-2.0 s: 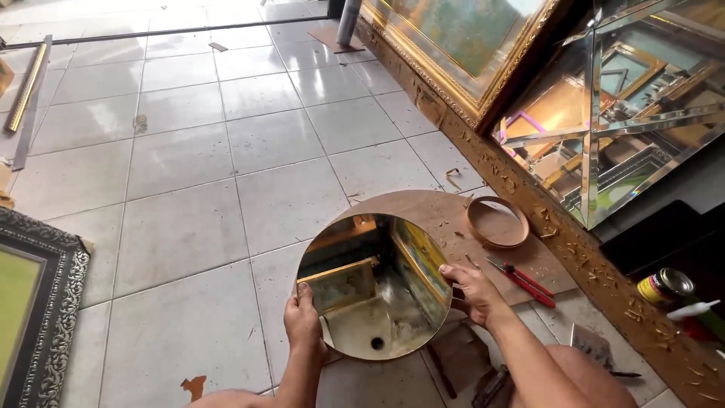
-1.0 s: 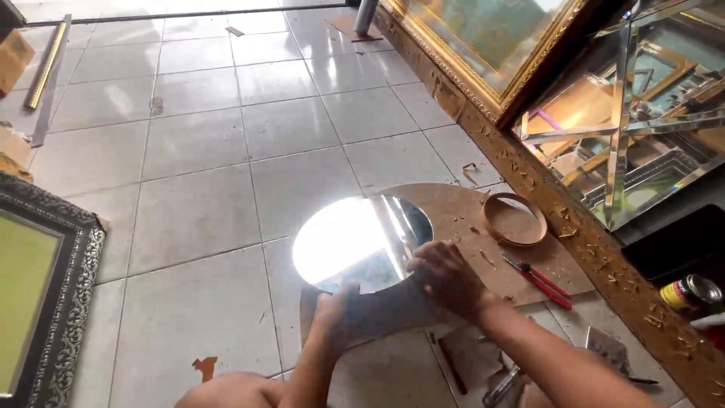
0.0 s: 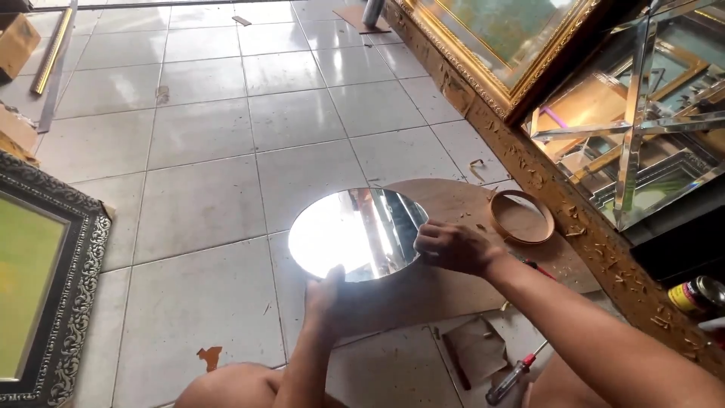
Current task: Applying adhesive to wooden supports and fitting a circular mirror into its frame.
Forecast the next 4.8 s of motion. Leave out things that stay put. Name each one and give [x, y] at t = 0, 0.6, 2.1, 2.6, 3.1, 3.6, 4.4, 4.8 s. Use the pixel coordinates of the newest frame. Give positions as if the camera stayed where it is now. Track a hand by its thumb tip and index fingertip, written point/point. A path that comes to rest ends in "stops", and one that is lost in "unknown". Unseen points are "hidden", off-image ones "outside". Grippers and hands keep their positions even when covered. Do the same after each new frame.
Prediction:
round mirror with wooden rim: [359, 235] [359, 235] [359, 242] [365, 240] [370, 243] stops
left hand: [336, 270]/[335, 280] [353, 271]/[347, 278] [377, 285]/[383, 287] [374, 289]/[385, 292] [367, 291]/[370, 291] [372, 290]/[371, 293] [381, 291]/[375, 293] [383, 289]/[380, 293]
right hand: [420, 252]/[424, 248] [419, 259]/[426, 252] [396, 281]/[400, 279] [400, 286]/[404, 284] [409, 285]/[411, 285] [406, 288]/[410, 287] [403, 294]/[409, 289] [400, 296]/[407, 292]

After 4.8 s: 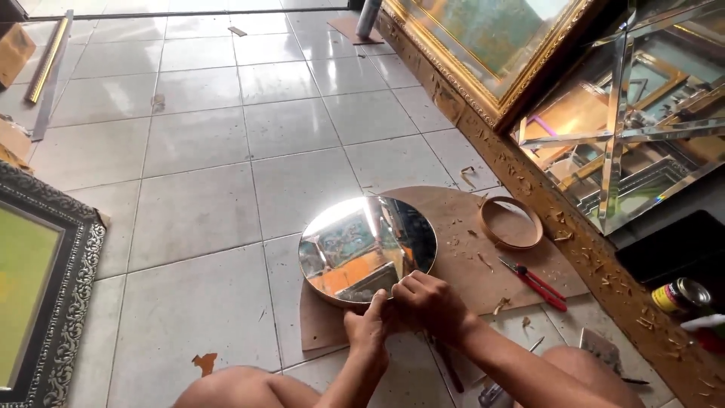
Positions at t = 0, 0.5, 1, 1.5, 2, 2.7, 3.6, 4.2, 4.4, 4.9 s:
round mirror with wooden rim: [367, 249] [368, 252] [366, 256] [364, 256] [372, 248] [371, 245] [379, 244] [377, 240] [376, 244] [396, 241]
left hand: [379, 293]/[375, 297] [378, 299]/[368, 303] [388, 303]/[383, 311] [371, 296]/[365, 312] [356, 290]/[349, 294] [354, 290]/[365, 296] [355, 288]/[360, 299] [345, 281]/[360, 298] [365, 294]/[364, 304] [350, 279]/[341, 288]
right hand: [396, 300]/[402, 296] [392, 305]/[402, 303] [390, 310]/[393, 306] [383, 312]/[387, 308] [396, 300]/[404, 302] [432, 290]/[435, 283] [422, 280]/[416, 285] [432, 266]/[419, 271] [428, 281]/[418, 283] [461, 264]/[452, 260]

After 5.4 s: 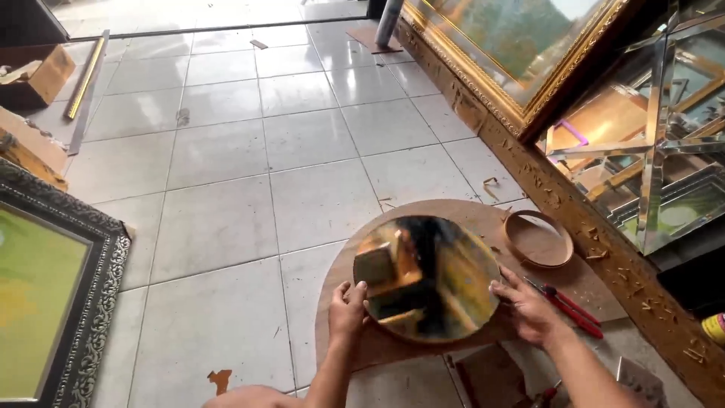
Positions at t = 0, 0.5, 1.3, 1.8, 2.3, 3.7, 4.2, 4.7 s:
round mirror with wooden rim: [426, 279] [419, 273] [409, 279] [408, 285] [414, 280] [430, 243] [416, 230] [415, 225]
left hand: [360, 286]/[349, 286] [356, 291]/[364, 303] [356, 301]/[330, 281] [360, 290]/[332, 283] [360, 241]/[350, 249] [369, 245]/[358, 241] [406, 269]/[399, 271] [406, 267]/[395, 273]
right hand: [496, 288]/[492, 268] [490, 278]/[489, 269] [481, 282]/[490, 263] [477, 276]/[491, 261] [494, 261]/[483, 265] [499, 254]/[487, 250] [456, 280]/[467, 293] [447, 275]/[446, 271]

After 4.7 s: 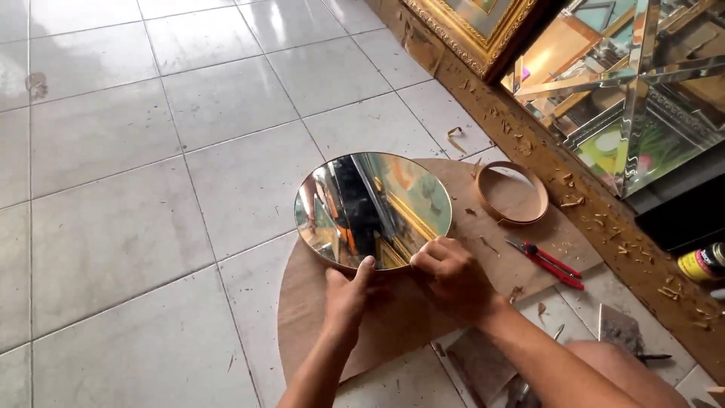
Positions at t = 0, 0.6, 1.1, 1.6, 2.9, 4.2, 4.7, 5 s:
round mirror with wooden rim: [373, 211] [369, 218] [372, 218] [374, 217] [376, 218] [379, 219] [389, 231] [369, 232]
left hand: [368, 263]/[356, 268] [367, 261]/[342, 272] [376, 258]/[345, 272] [376, 264]/[346, 275] [383, 275]/[385, 284] [318, 283]/[306, 236] [327, 269]/[301, 235] [278, 235]/[323, 222]
right hand: [418, 268]/[417, 264] [442, 247]/[435, 251] [427, 257]/[433, 262] [424, 268]/[427, 270] [415, 267]/[402, 280] [343, 270]/[330, 245] [333, 257]/[332, 228] [311, 251]/[310, 218]

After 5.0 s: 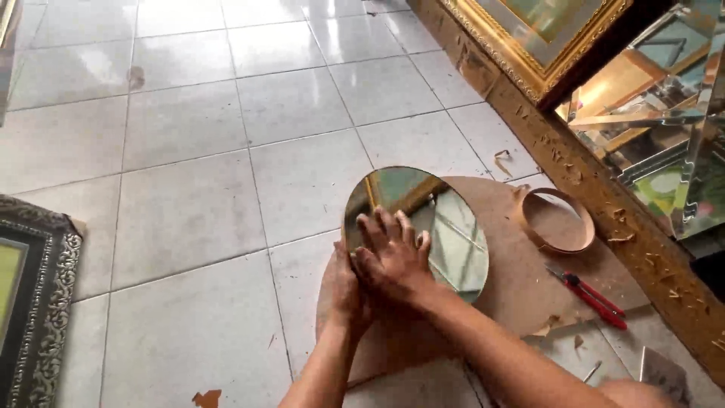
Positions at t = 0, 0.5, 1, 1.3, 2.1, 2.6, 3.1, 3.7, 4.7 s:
round mirror with wooden rim: [416, 239] [421, 255] [422, 263] [422, 255] [425, 257] [431, 288] [397, 286] [405, 301] [404, 307]
left hand: [332, 231]/[373, 224] [332, 228]/[368, 225] [335, 231]/[359, 219] [339, 229]/[370, 213] [355, 233]/[366, 226] [371, 235]/[373, 224] [335, 228]/[331, 237] [356, 232]/[352, 234] [360, 238]/[351, 238]
right hand: [359, 251]/[360, 219] [365, 286]/[352, 250] [342, 268]/[341, 228] [356, 228]/[367, 198] [359, 231]/[364, 199] [381, 219]/[384, 203] [421, 199]/[421, 210] [437, 217]/[435, 224] [435, 225]/[429, 219]

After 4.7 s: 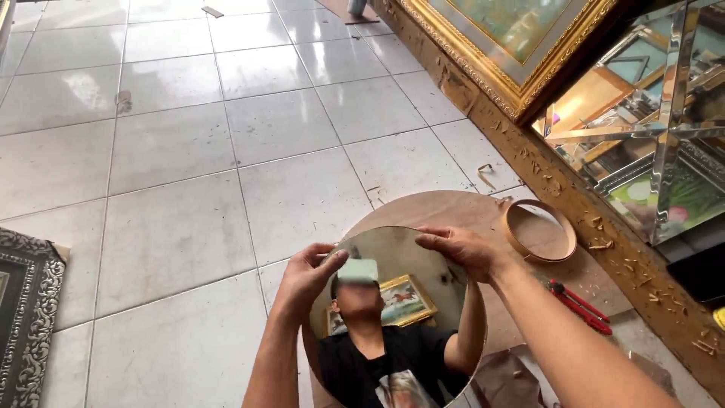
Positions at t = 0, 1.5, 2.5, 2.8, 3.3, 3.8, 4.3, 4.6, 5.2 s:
round mirror with wooden rim: [394, 322] [410, 268] [393, 293] [390, 294] [383, 297] [387, 305] [375, 311] stops
left hand: [348, 255]/[340, 254] [422, 337]/[445, 322] [423, 345]/[421, 361] [423, 358]/[417, 374] [407, 361]/[409, 368] [406, 363]/[408, 370] [402, 364]/[404, 371] [398, 369]/[405, 374] [392, 372]/[402, 373]
right hand: [421, 238]/[416, 233] [473, 312]/[477, 299] [437, 346]/[446, 353] [443, 351]/[453, 338] [417, 352]/[421, 355] [424, 373]/[429, 369] [413, 374]/[423, 369] [419, 370]/[423, 368] [414, 382]/[429, 383]

